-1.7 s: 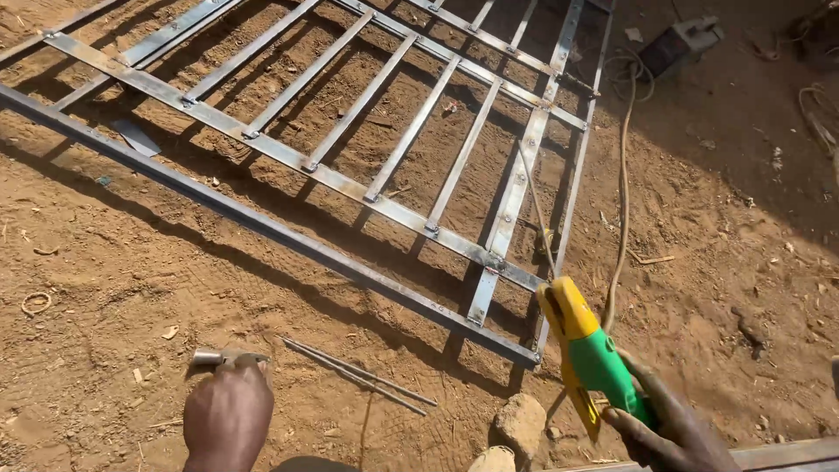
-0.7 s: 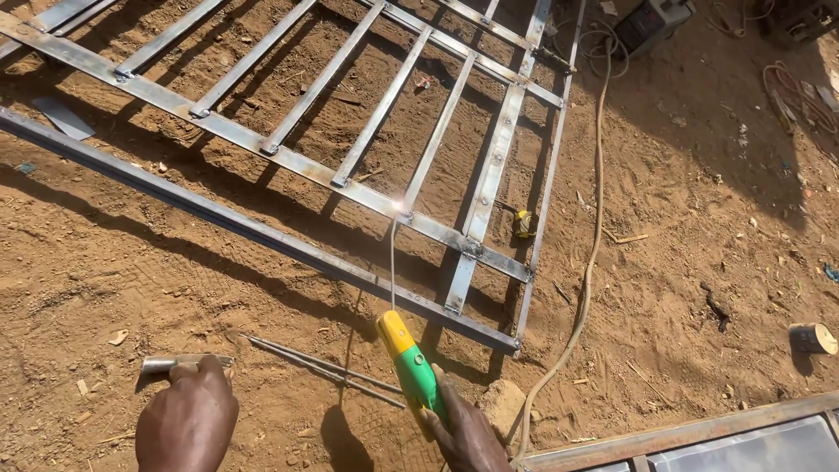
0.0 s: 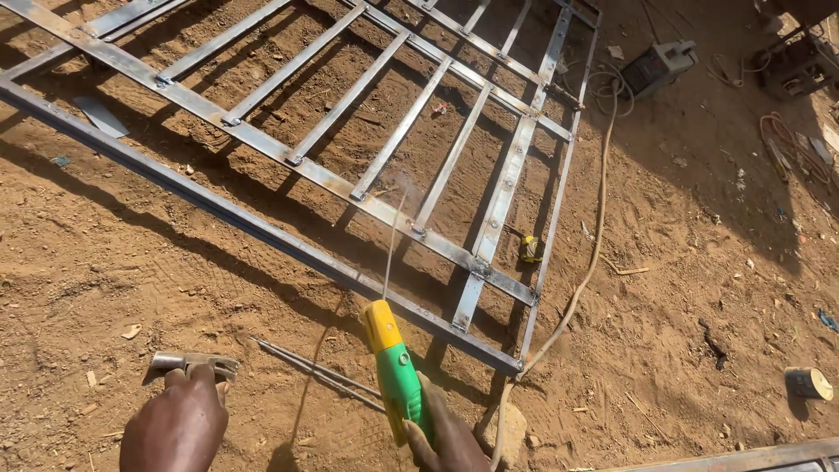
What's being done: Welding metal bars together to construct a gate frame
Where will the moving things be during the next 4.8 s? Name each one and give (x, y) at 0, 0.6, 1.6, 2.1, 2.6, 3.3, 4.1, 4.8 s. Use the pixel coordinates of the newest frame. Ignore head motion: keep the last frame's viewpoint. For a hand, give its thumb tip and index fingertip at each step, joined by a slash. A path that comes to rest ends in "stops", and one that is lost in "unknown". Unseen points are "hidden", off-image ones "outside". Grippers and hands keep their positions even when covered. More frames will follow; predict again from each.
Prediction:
green and yellow welding electrode holder: (396, 363) (395, 368) (392, 368) (389, 368) (389, 367) (401, 370) (407, 372) (415, 370)
right hand: (401, 423)/(416, 373) (399, 422)/(417, 381) (395, 424)/(413, 381) (391, 423)/(409, 381) (391, 422)/(410, 380) (408, 424)/(425, 387) (414, 426)/(429, 386) (421, 423)/(430, 380)

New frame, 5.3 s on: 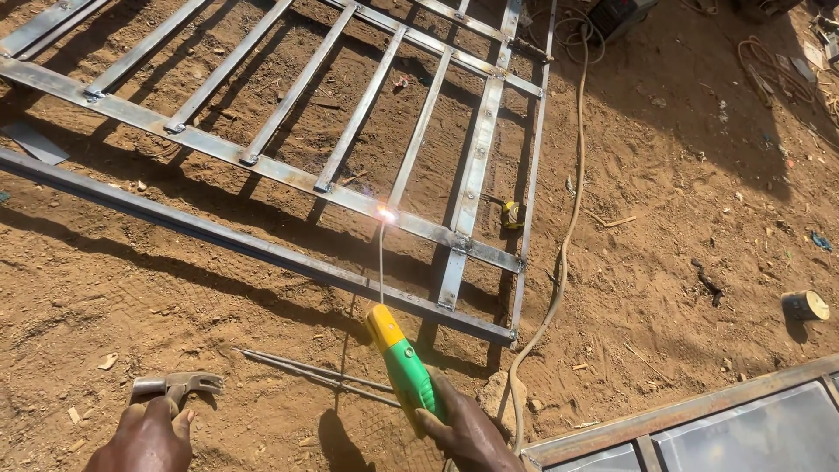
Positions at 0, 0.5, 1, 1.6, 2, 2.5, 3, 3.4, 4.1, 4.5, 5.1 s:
right hand: (412, 413)/(420, 370) (415, 413)/(424, 368) (415, 412)/(421, 369) (419, 411)/(431, 365) stops

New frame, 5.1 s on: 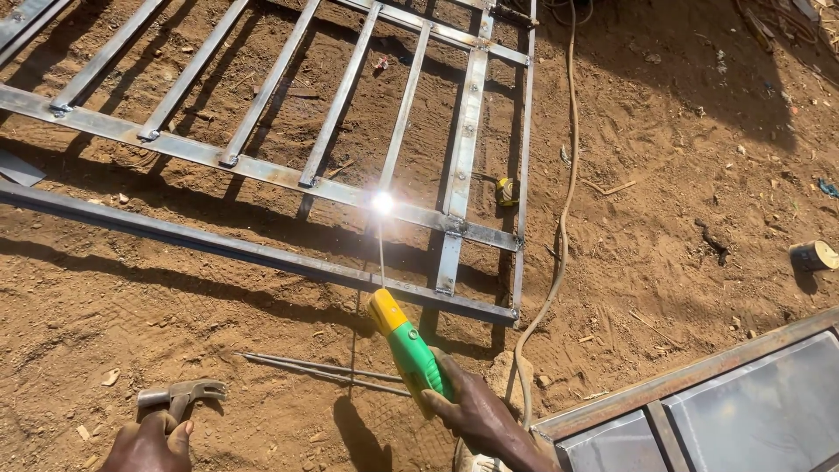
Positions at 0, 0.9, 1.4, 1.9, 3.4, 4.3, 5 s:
green and yellow welding electrode holder: (406, 342) (378, 339) (337, 313) (335, 309) stops
left hand: (191, 426)/(174, 433) (195, 420)/(185, 409) (182, 422)/(177, 410) (184, 419)/(169, 411) (183, 416)/(168, 415) stops
right hand: (425, 397)/(432, 353) (397, 392)/(401, 341) (367, 357)/(365, 326) (364, 349)/(363, 322) (360, 353)/(363, 329) (356, 354)/(360, 325) (357, 351)/(360, 320)

